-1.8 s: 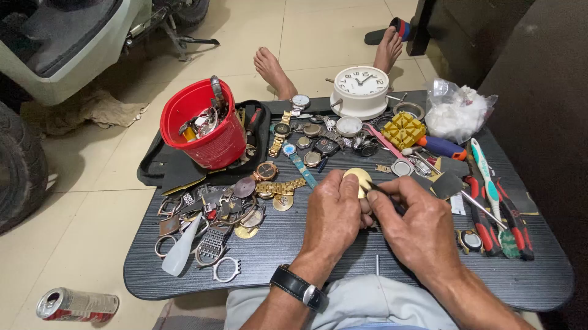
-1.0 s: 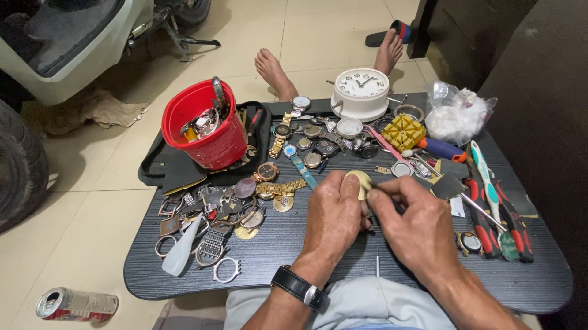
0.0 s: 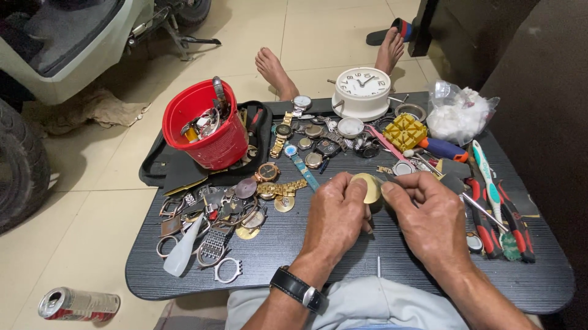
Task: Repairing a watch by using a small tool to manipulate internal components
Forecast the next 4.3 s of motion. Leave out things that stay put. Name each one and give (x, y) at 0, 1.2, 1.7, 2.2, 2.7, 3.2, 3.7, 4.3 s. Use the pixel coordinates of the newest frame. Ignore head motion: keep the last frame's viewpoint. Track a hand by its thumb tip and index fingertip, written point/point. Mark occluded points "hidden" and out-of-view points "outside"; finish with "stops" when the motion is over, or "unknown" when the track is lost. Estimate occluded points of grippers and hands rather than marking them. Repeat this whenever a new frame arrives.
left hand: (361, 180)/(368, 198) (373, 187)/(379, 196) (371, 182)/(357, 204) (366, 179)/(366, 200) (371, 188)/(373, 206) (368, 187)/(367, 207) (366, 180)/(369, 193) (368, 191)/(370, 207)
right hand: (388, 187)/(392, 189) (388, 188)/(390, 188) (385, 194)/(386, 196) stops

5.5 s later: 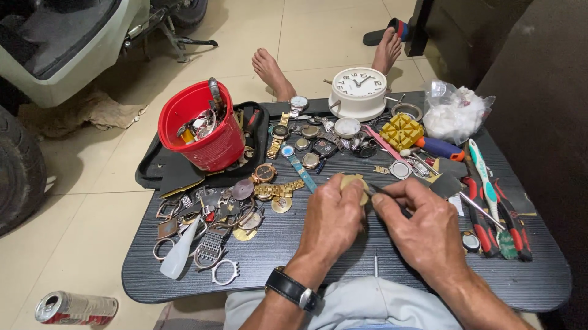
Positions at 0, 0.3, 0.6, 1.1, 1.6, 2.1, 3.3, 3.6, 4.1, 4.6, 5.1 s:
left hand: (356, 180)/(361, 196) (358, 181)/(364, 202) (363, 189)/(367, 208) (358, 184)/(368, 215) (355, 183)/(361, 201) (358, 188)/(368, 203) (360, 188)/(362, 203) (363, 185)/(369, 198) (360, 187)/(362, 204) (360, 189)/(364, 206) (365, 188)/(366, 206)

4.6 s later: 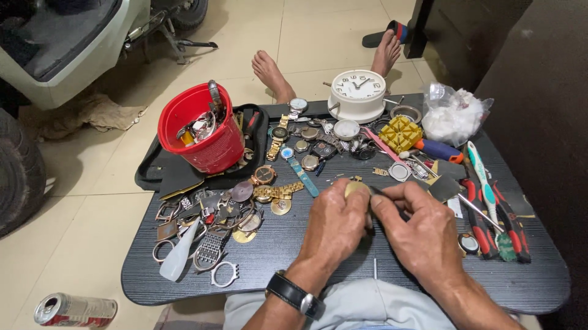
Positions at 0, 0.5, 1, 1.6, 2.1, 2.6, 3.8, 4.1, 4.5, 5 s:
left hand: (360, 190)/(363, 206) (364, 189)/(366, 207) (365, 191)/(365, 212) (360, 184)/(363, 204) (360, 182)/(363, 205) (358, 185)/(362, 205) (358, 186)/(365, 205) (352, 179)/(357, 194) (363, 187)/(363, 207) (356, 185)/(364, 195)

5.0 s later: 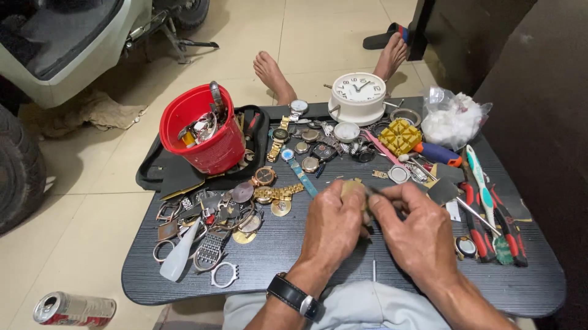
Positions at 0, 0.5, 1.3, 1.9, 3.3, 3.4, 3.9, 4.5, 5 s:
left hand: (355, 190)/(363, 200) (355, 187)/(362, 199) (355, 186)/(363, 194) (356, 183)/(362, 195) (354, 185)/(355, 202) (354, 187)/(356, 205) (352, 185)/(355, 208) (363, 187)/(360, 209) (359, 189)/(356, 205)

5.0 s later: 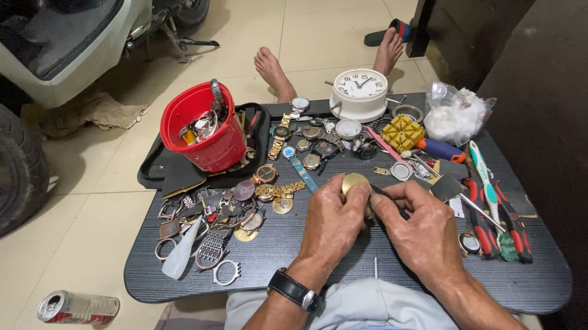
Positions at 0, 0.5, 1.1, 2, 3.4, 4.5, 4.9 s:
left hand: (363, 185)/(360, 201) (365, 184)/(362, 202) (366, 189)/(358, 210) (364, 185)/(362, 210) (356, 184)/(364, 185) (352, 181)/(362, 183) (353, 181)/(362, 181)

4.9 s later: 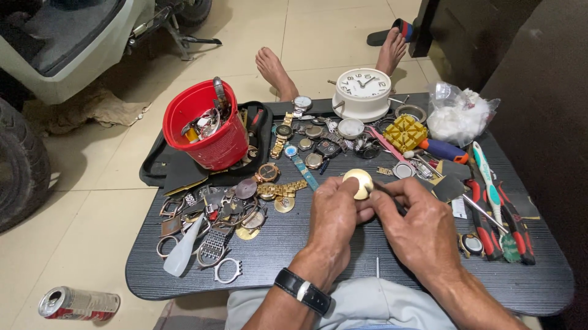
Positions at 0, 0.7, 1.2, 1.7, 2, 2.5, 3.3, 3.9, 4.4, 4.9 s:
right hand: (376, 195)/(380, 195) (371, 202)/(373, 198) (371, 199)/(372, 196) (367, 201)/(368, 197) (369, 200)/(371, 202) (376, 197)/(378, 197) (373, 198)/(378, 199) (375, 193)/(378, 196) (376, 195)/(379, 197) (369, 200)/(373, 197)

